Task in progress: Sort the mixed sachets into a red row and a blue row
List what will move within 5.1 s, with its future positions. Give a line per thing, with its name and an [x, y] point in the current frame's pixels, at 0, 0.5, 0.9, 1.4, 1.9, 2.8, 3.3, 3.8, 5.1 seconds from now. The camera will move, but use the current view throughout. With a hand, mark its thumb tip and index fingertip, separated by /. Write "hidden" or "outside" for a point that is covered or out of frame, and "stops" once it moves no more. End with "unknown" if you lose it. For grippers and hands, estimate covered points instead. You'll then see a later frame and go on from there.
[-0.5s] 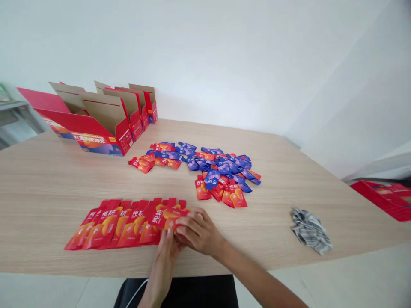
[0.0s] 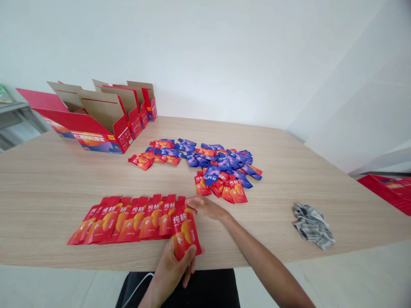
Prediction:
red sachet with orange fruit print: [184, 232] [191, 235] [189, 228] [150, 218] [121, 222] stops
red sachet with orange fruit print: [145, 161] [145, 161] [145, 161] [145, 161] [145, 161] [145, 161] [145, 161] [145, 162] [161, 233]
left hand: [196, 242]/[193, 249] [204, 251]/[196, 258] [197, 241]/[196, 263] [155, 235]/[155, 253] [126, 236]/[128, 248] [123, 239]/[128, 252] [129, 241]/[131, 268] [164, 243]/[164, 269] [164, 243]/[159, 258]

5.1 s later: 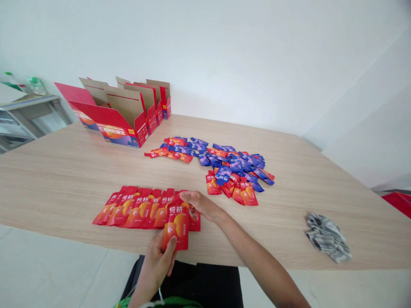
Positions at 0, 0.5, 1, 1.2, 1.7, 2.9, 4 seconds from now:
red sachet with orange fruit print: [177, 223] [169, 221] [158, 212] stops
red sachet with orange fruit print: [185, 157] [185, 157] [185, 157] [185, 157] [185, 157] [181, 160] [194, 227]
left hand: [179, 233]/[172, 246] [173, 230]/[169, 239] [161, 228]/[155, 227] [159, 228]/[156, 229] [158, 227]/[158, 242] [188, 233]/[185, 251] [198, 235]/[190, 227]
right hand: [176, 198]/[181, 205] [167, 199]/[172, 199] [160, 191]/[158, 192] [159, 192]/[159, 192] [163, 189]/[161, 190] [182, 168]/[188, 161] [195, 208]/[188, 212]

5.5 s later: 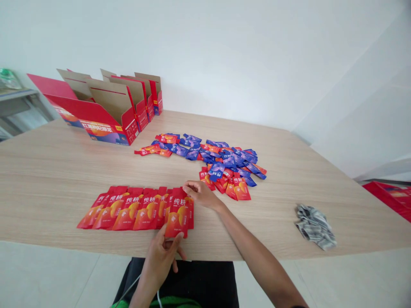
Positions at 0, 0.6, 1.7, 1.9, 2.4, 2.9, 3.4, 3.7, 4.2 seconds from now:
red sachet with orange fruit print: [178, 215] [169, 212] [162, 212] stops
red sachet with orange fruit print: [164, 153] [164, 153] [164, 153] [163, 154] [165, 160] [172, 182] [186, 223] [191, 233] [186, 234]
left hand: [186, 232]/[178, 226] [176, 227]/[172, 238] [169, 226]/[171, 246] [169, 227]/[172, 247] [170, 227]/[171, 246] [176, 232]/[177, 251] [188, 236]/[179, 221] [198, 243]/[184, 225] [192, 243]/[179, 226]
right hand: [180, 188]/[183, 194] [170, 189]/[170, 193] [170, 162]/[168, 153] [167, 160]/[164, 154] [164, 166]/[170, 158] unknown

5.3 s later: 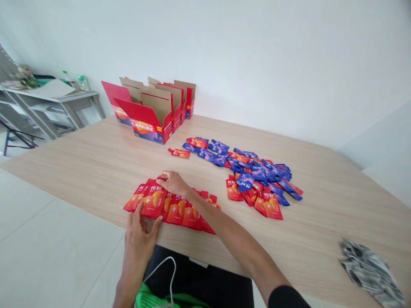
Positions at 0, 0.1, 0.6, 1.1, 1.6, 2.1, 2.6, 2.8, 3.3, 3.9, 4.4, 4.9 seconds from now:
red sachet with orange fruit print: [180, 153] [180, 153] [180, 153] [180, 153] [181, 158] [195, 165] [201, 206] [202, 218] [211, 228] [208, 224] [192, 211] [169, 205]
left hand: [161, 212]/[146, 202] [158, 210]/[145, 202] [158, 214]/[144, 205] [163, 217]/[150, 203] [188, 234]/[197, 225] [197, 240]/[208, 232] [196, 216]/[193, 206] [207, 222]/[198, 208] [221, 233]/[193, 210] [215, 232]/[195, 212] [199, 229]/[179, 212] [176, 218]/[158, 208]
right hand: [157, 181]/[155, 180] [157, 181]/[155, 180] [156, 183]/[158, 182] [175, 164]/[174, 159] [184, 161]/[187, 158] [194, 170]/[200, 164] [199, 217]/[202, 195] [206, 236]/[204, 206] [210, 204]/[210, 207] [209, 199]/[210, 203] [197, 185]/[204, 195] [172, 184]/[171, 185]

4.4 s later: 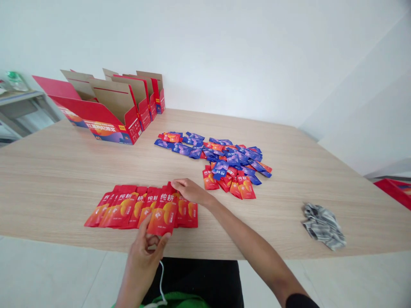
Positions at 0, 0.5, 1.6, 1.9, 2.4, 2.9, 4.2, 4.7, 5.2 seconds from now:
red sachet with orange fruit print: [164, 212] [140, 211] stops
red sachet with orange fruit print: [171, 137] [171, 137] [171, 137] [171, 137] [171, 137] [171, 137] [171, 137] [171, 140] [177, 189]
left hand: [170, 230]/[153, 215] [146, 223]/[128, 216] [147, 224]/[130, 215] [146, 224]/[128, 215] [144, 222]/[124, 214] [144, 223]/[128, 214] [156, 230]/[158, 225] [170, 223]/[174, 223] [180, 214]/[167, 197]
right hand: [167, 183]/[176, 193] [142, 187]/[142, 189] [139, 190]/[146, 189] [144, 184]/[144, 185] [160, 179]/[158, 182] [152, 185]/[153, 187] [177, 140]/[178, 142] [183, 139]/[180, 142] [183, 212]/[190, 219]

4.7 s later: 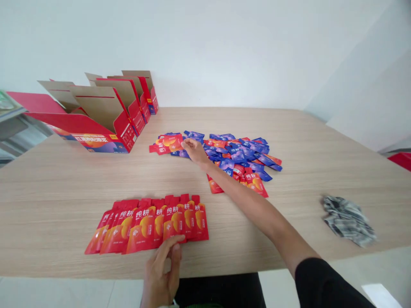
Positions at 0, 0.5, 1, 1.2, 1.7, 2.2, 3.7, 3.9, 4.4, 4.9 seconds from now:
red sachet with orange fruit print: [168, 145] [185, 212] [210, 203] [200, 190] [196, 192] [200, 195] [169, 252] [164, 244] [159, 234] [162, 229]
left hand: [177, 244]/[182, 240] [187, 234]/[171, 212] [182, 224]/[177, 209] [192, 231]/[190, 221] [205, 244]/[212, 235] [210, 244]/[213, 237] [182, 253]/[186, 251] [183, 252]/[183, 257] [176, 243]/[175, 265] [165, 243]/[170, 257]
right hand: [181, 142]/[179, 145] [191, 233]/[200, 238] [202, 204]/[212, 217] [202, 176]/[202, 174] [198, 188]/[196, 179] [206, 196]/[195, 190] [177, 206]/[182, 212] [164, 206]/[172, 209] [157, 205]/[158, 203] [160, 200]/[162, 198]

